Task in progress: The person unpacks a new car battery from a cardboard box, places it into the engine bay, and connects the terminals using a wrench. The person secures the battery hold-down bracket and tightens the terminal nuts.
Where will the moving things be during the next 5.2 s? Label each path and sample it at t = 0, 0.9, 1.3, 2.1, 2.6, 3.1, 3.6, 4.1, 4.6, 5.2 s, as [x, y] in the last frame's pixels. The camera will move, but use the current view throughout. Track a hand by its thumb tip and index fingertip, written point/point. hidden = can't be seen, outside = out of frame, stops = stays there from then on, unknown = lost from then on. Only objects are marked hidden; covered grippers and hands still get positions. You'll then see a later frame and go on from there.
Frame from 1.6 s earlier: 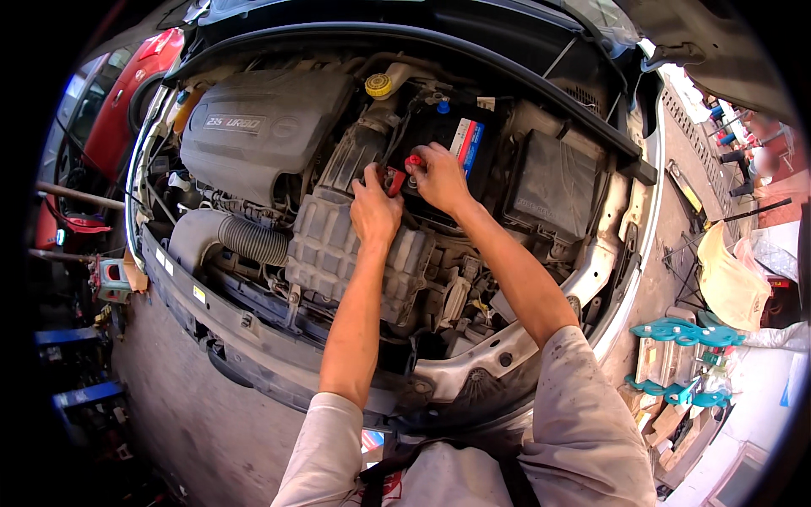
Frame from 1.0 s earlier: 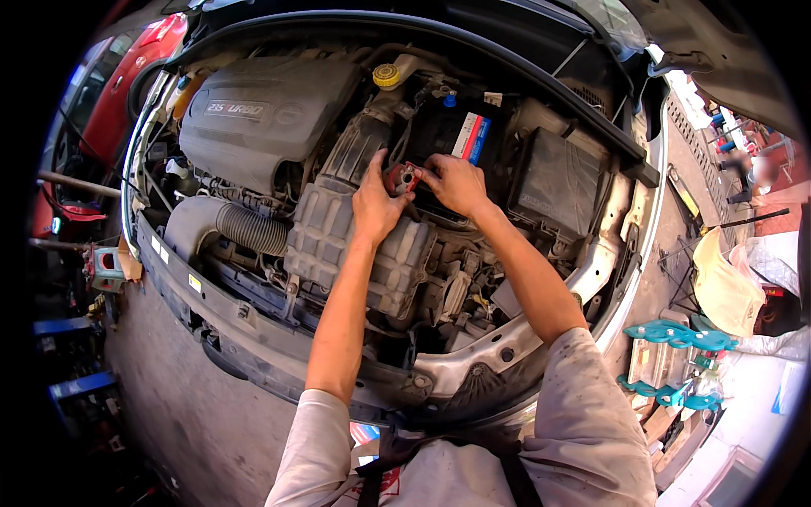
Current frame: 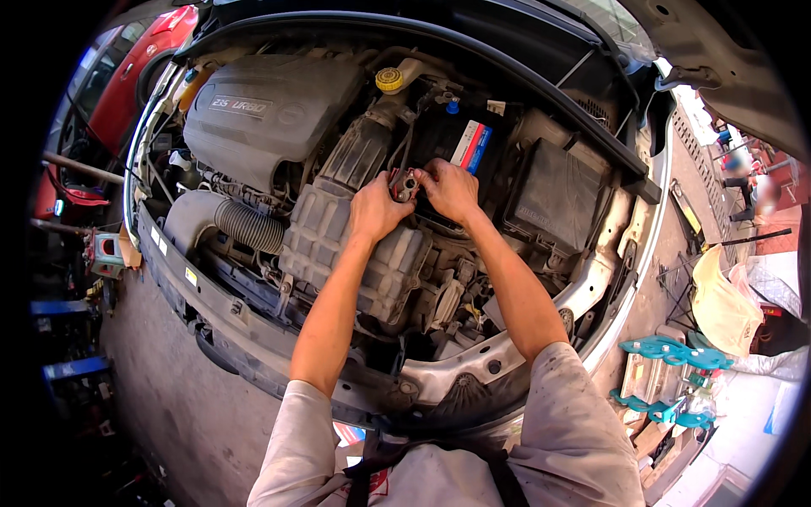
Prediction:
red terminal cap: hidden hidden hidden hidden hidden hidden hidden hidden [594, 98] [582, 109]
left hand: [410, 205]/[391, 179] [422, 195]/[399, 177] [420, 196]/[398, 173] [417, 210]/[395, 182] [411, 209]/[395, 176] [424, 196]/[391, 179] [423, 198]/[395, 176] [422, 199]/[390, 174] [403, 177]/[386, 169] [409, 175]/[390, 169]
right hand: [416, 172]/[429, 177] [425, 163]/[432, 164] [422, 162]/[430, 164] [422, 162]/[429, 161] [418, 166]/[427, 162] [416, 167]/[421, 161] [419, 166]/[423, 159] [414, 173]/[421, 163] [577, 87]/[583, 86] [590, 115]/[593, 93]

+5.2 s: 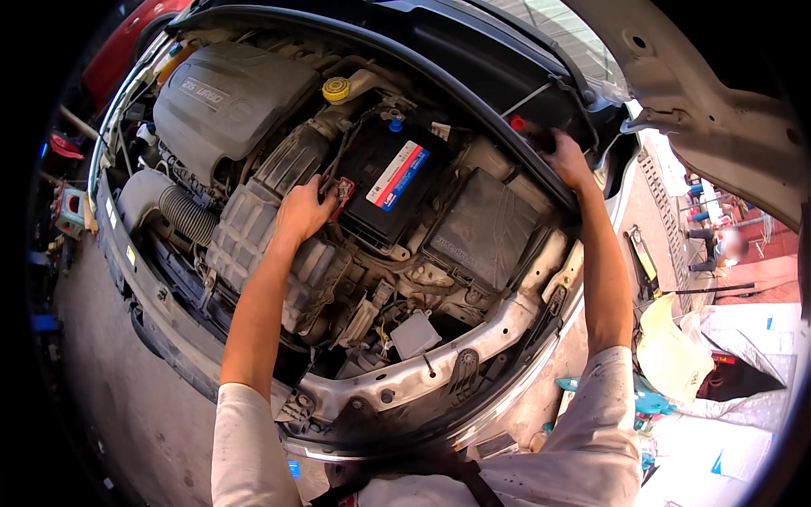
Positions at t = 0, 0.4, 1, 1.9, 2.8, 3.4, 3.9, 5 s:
silver ring wrench: hidden hidden [533, 131] hidden [329, 168] [366, 183] [363, 186] [360, 188]
left hand: [335, 189]/[320, 181] [332, 192]/[320, 182] [331, 193]/[320, 186] [344, 216]/[325, 189] [340, 213]/[320, 193] [344, 209]/[324, 188] stops
right hand: [539, 149]/[547, 127] [549, 162]/[545, 142] [534, 147]/[541, 139] [346, 114]/[348, 149] [347, 99]/[350, 138] [361, 173]/[367, 170] [361, 186]/[363, 175] [363, 186]/[359, 176]

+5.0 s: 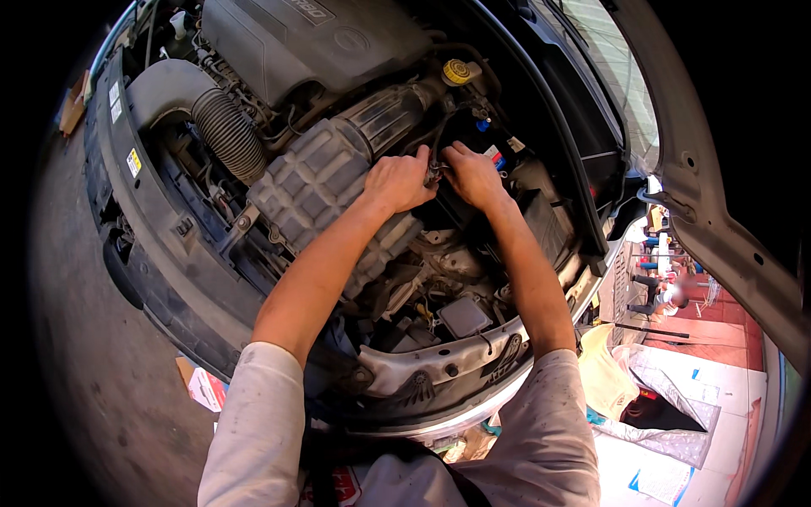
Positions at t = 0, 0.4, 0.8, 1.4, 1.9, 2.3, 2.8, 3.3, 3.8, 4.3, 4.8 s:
right hand: [446, 169]/[446, 158] [445, 170]/[446, 159] [443, 171]/[445, 162] [441, 170]/[443, 157] [450, 162]/[453, 157] [450, 167]/[451, 161] [448, 164]/[453, 170] [446, 161]/[449, 162] [434, 187]/[425, 192] [456, 169]/[460, 182] [453, 167]/[455, 176]

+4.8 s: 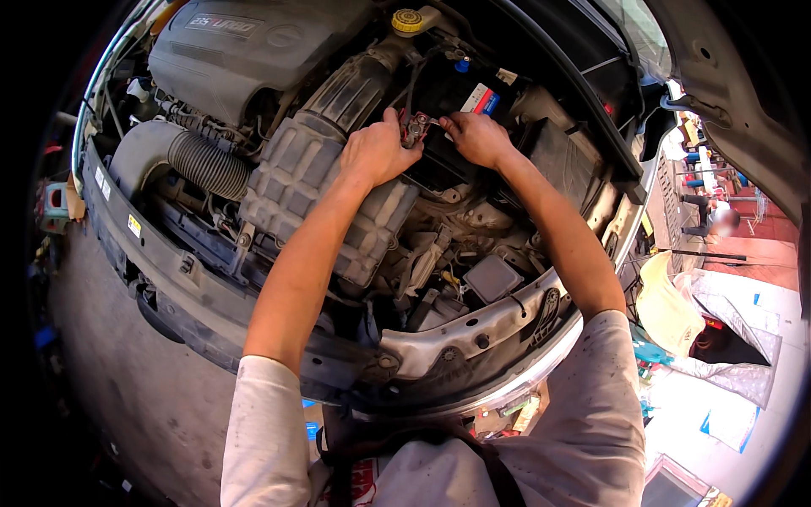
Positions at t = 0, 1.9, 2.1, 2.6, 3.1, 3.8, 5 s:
right hand: [441, 119]/[451, 129] [433, 140]/[426, 154] [433, 136]/[432, 149] [444, 115]/[457, 125] [443, 128]/[451, 143] [446, 118]/[454, 133] [441, 112]/[450, 119]

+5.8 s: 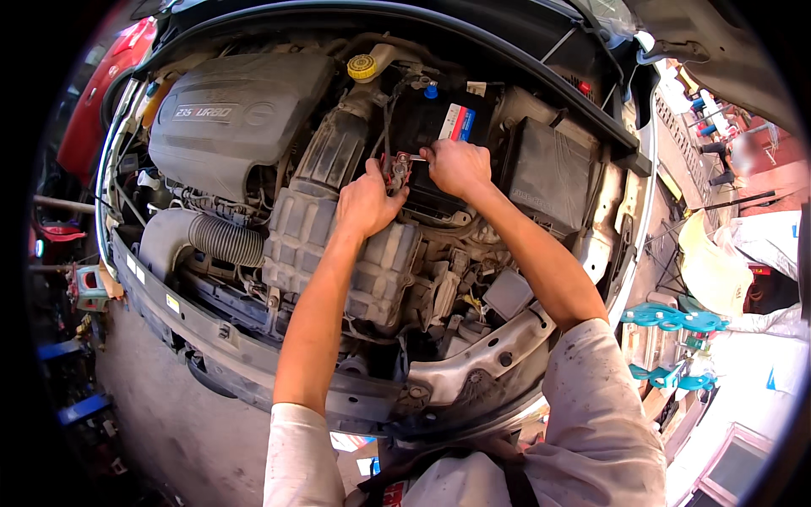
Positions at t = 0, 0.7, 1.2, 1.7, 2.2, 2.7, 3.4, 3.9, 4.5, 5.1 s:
silver ring wrench: [417, 157] [465, 122] [450, 119] [445, 123] [443, 124] [441, 124] [457, 125] stops
left hand: [404, 189]/[374, 172] [415, 114]/[401, 112] [414, 88]/[401, 81] [423, 68]/[407, 70] [589, 72]/[569, 64] [422, 65]/[414, 60] [397, 76]/[394, 73] [394, 71]/[391, 72] [399, 78]/[396, 76] [409, 84]/[401, 75]
right hand: [422, 150]/[438, 162] [470, 133]/[486, 132] [457, 132]/[471, 132] [451, 134]/[462, 137] [459, 134]/[458, 140] [455, 137]/[457, 140] [465, 135]/[478, 135] stops

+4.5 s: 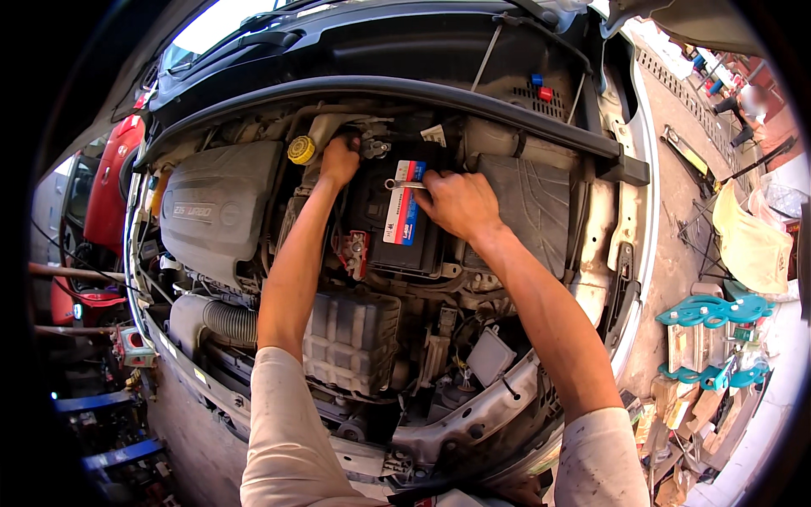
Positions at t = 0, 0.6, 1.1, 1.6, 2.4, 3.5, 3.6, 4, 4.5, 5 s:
silver ring wrench: [408, 184] [406, 185] [409, 185] [388, 141] [383, 144] [382, 109] [398, 144] [368, 102] [389, 97] [377, 108]
metal negative terminal clamp: [374, 147] [373, 149] [377, 149] [380, 148] [376, 146] [387, 143] stops
left hand: [356, 140]/[355, 137] [364, 145]/[358, 135] [372, 146]/[361, 138] [377, 150]/[375, 139] [369, 144]/[365, 131] [378, 146]/[374, 131] [378, 146]/[374, 132] [378, 146]/[375, 137] stops
right hand: [417, 192]/[434, 188] [415, 193]/[433, 189] [417, 195]/[435, 190] [394, 150]/[398, 141] [389, 151]/[395, 150] [393, 140]/[401, 136] [397, 147]/[409, 144] [388, 132]/[401, 131] [399, 136]/[411, 133] [393, 129]/[405, 128]

